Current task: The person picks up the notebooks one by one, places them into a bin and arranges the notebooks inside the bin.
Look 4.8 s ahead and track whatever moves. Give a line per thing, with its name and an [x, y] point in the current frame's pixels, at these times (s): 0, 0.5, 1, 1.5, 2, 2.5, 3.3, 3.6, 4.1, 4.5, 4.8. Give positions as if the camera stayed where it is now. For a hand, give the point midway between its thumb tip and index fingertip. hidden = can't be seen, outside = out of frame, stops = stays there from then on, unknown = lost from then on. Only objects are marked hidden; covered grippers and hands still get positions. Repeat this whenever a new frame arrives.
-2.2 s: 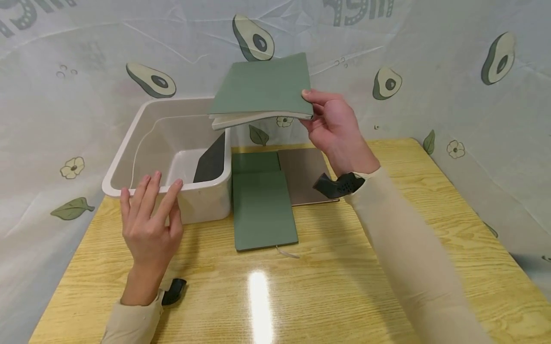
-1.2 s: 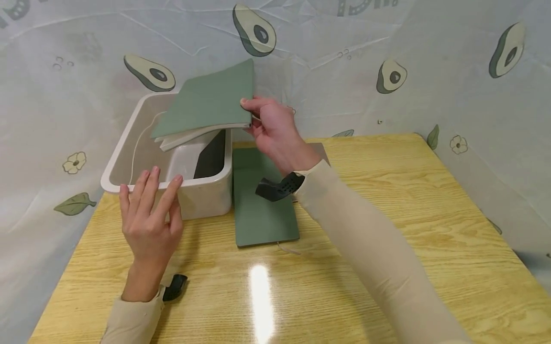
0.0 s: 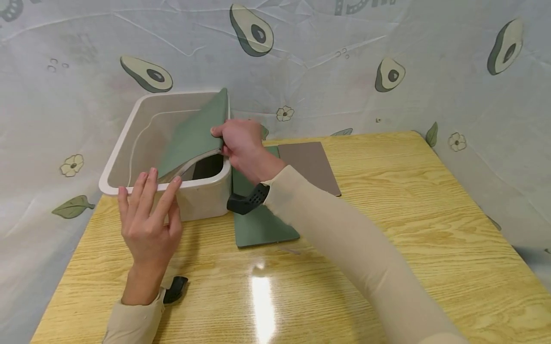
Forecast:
green notebook: [195, 137] [194, 142] [194, 140] [199, 156] [201, 154] [201, 155] [196, 159] [195, 159] [199, 154] stops
right hand: [207, 130] [204, 135] [208, 125] [207, 118] [202, 118] [197, 113] [167, 125] [167, 127] [178, 127] [188, 149] [194, 156]

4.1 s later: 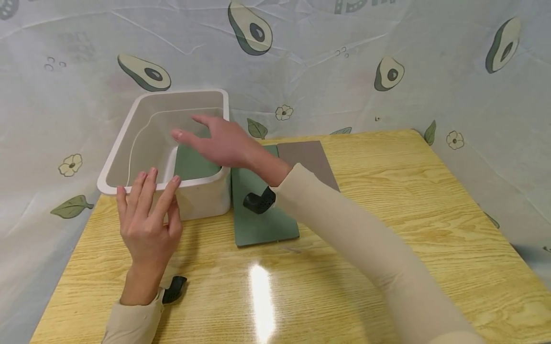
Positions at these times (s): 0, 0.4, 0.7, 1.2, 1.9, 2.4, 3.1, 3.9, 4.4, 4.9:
right hand: [177, 127] [187, 150] [194, 156] unknown

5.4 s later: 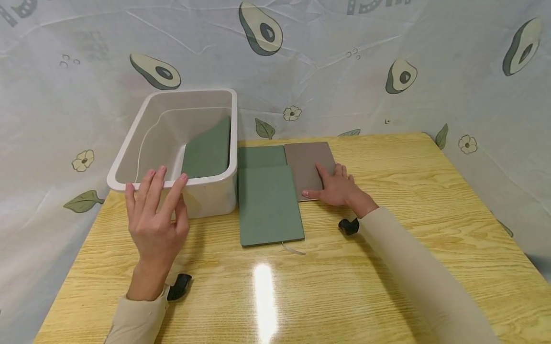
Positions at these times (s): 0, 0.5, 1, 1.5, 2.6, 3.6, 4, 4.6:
brown notebook: [311, 170] [311, 170] [311, 170] [311, 170] [310, 168] [310, 138] [296, 119] hidden
right hand: [306, 177] [308, 175] [311, 177] [321, 174] [331, 166] [336, 132] [325, 111] unknown

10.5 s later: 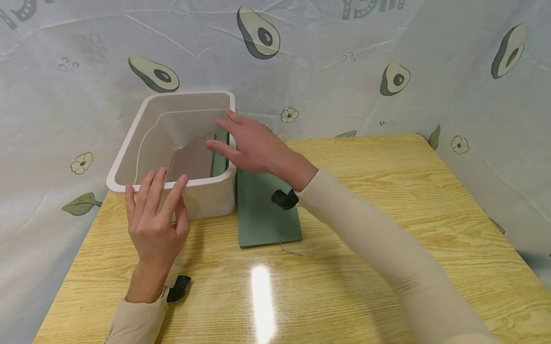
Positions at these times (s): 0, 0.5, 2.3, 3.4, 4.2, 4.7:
right hand: [208, 136] [226, 146] unknown

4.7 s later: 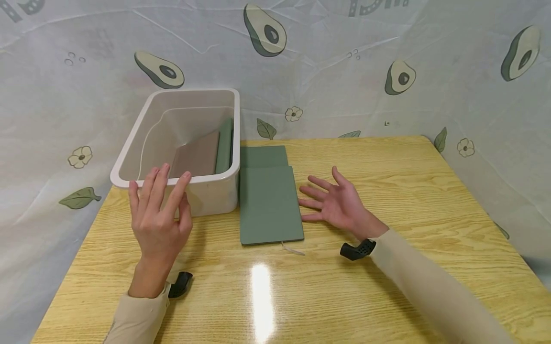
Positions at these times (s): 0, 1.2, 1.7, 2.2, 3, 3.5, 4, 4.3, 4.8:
green notebook with ribbon bookmark: [270, 204] [269, 203] [267, 204] [267, 204] [268, 204] [271, 198] [279, 188] [284, 177] [291, 138]
right hand: [313, 173] [301, 186] [288, 199] [287, 202] [288, 200] [292, 193] [302, 182] [307, 170] [319, 133]

